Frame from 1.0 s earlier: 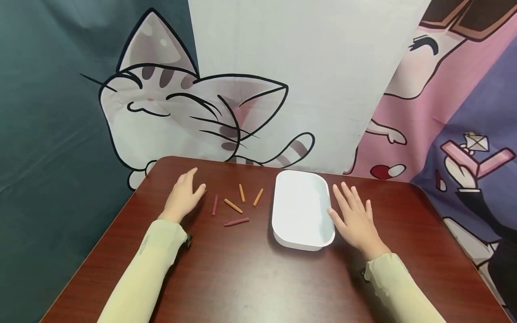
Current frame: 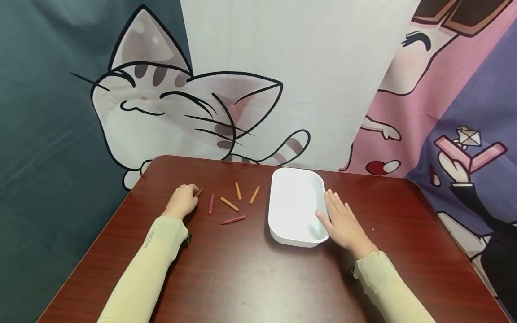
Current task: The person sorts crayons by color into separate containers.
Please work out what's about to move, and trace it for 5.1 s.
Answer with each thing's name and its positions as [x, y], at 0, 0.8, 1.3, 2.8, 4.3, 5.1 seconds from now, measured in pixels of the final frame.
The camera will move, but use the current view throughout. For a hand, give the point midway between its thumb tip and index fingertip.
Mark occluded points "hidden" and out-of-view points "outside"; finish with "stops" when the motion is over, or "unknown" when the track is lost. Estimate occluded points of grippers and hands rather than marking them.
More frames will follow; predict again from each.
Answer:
purple crayon: [198, 193] [201, 193] [225, 192] [302, 194] [313, 210] [313, 210]
left hand: [195, 194] [198, 195] [224, 194] [304, 194] [282, 186] [216, 191]

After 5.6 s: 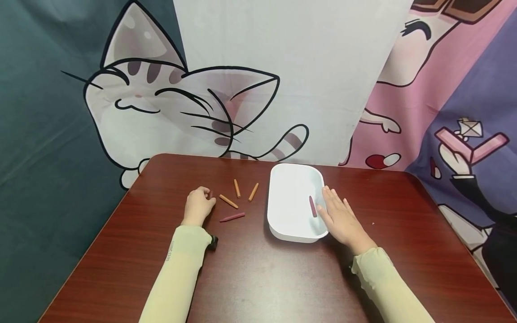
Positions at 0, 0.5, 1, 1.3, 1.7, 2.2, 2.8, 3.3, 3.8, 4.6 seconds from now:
purple crayon: hidden [211, 195] [213, 195] [227, 193] [250, 195] [286, 194] [301, 195] [306, 209] stops
left hand: [209, 195] [208, 199] [211, 197] [226, 193] [251, 192] [286, 191] [301, 193] [305, 195] [285, 189] [244, 206]

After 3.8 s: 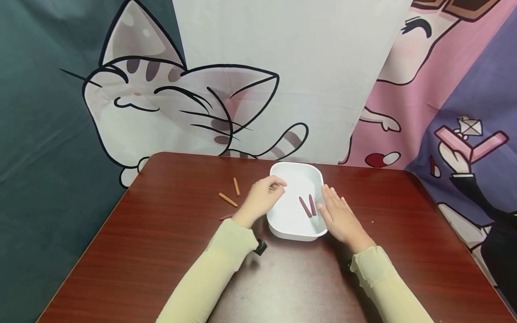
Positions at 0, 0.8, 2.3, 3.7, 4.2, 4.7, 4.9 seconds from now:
purple crayon: [226, 217] hidden [240, 203] [285, 195] [297, 197] [293, 201] [293, 201]
left hand: [284, 187] [243, 205] [243, 205] [284, 188] [294, 190] [296, 189] [289, 189]

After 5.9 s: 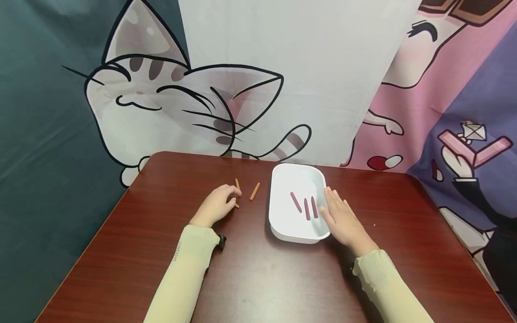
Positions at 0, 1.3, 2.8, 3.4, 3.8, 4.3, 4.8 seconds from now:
orange crayon: [236, 205] [237, 201] [281, 194] [293, 193] [287, 202] stops
left hand: [237, 198] [237, 203] [278, 189] [287, 189] [285, 184] [264, 179] [239, 177]

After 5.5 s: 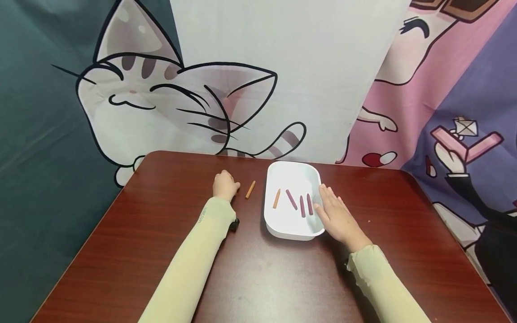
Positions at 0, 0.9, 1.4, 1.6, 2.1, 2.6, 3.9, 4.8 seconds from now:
orange crayon: hidden [232, 185] [249, 183] [259, 184] [284, 189] [289, 204] [279, 202] [279, 202]
left hand: [234, 184] [233, 180] [250, 179] [261, 179] [285, 185] [285, 191] [250, 184] [251, 188]

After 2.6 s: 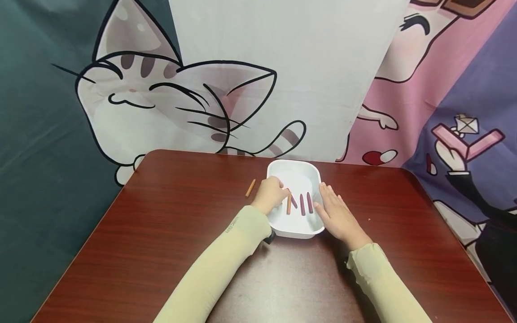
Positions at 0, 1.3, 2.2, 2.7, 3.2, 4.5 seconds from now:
orange crayon: [250, 188] [250, 188] [252, 184] [250, 185] [259, 183] [291, 209]
left hand: [285, 189] [250, 183] [251, 187] [251, 183] [261, 180] [283, 192]

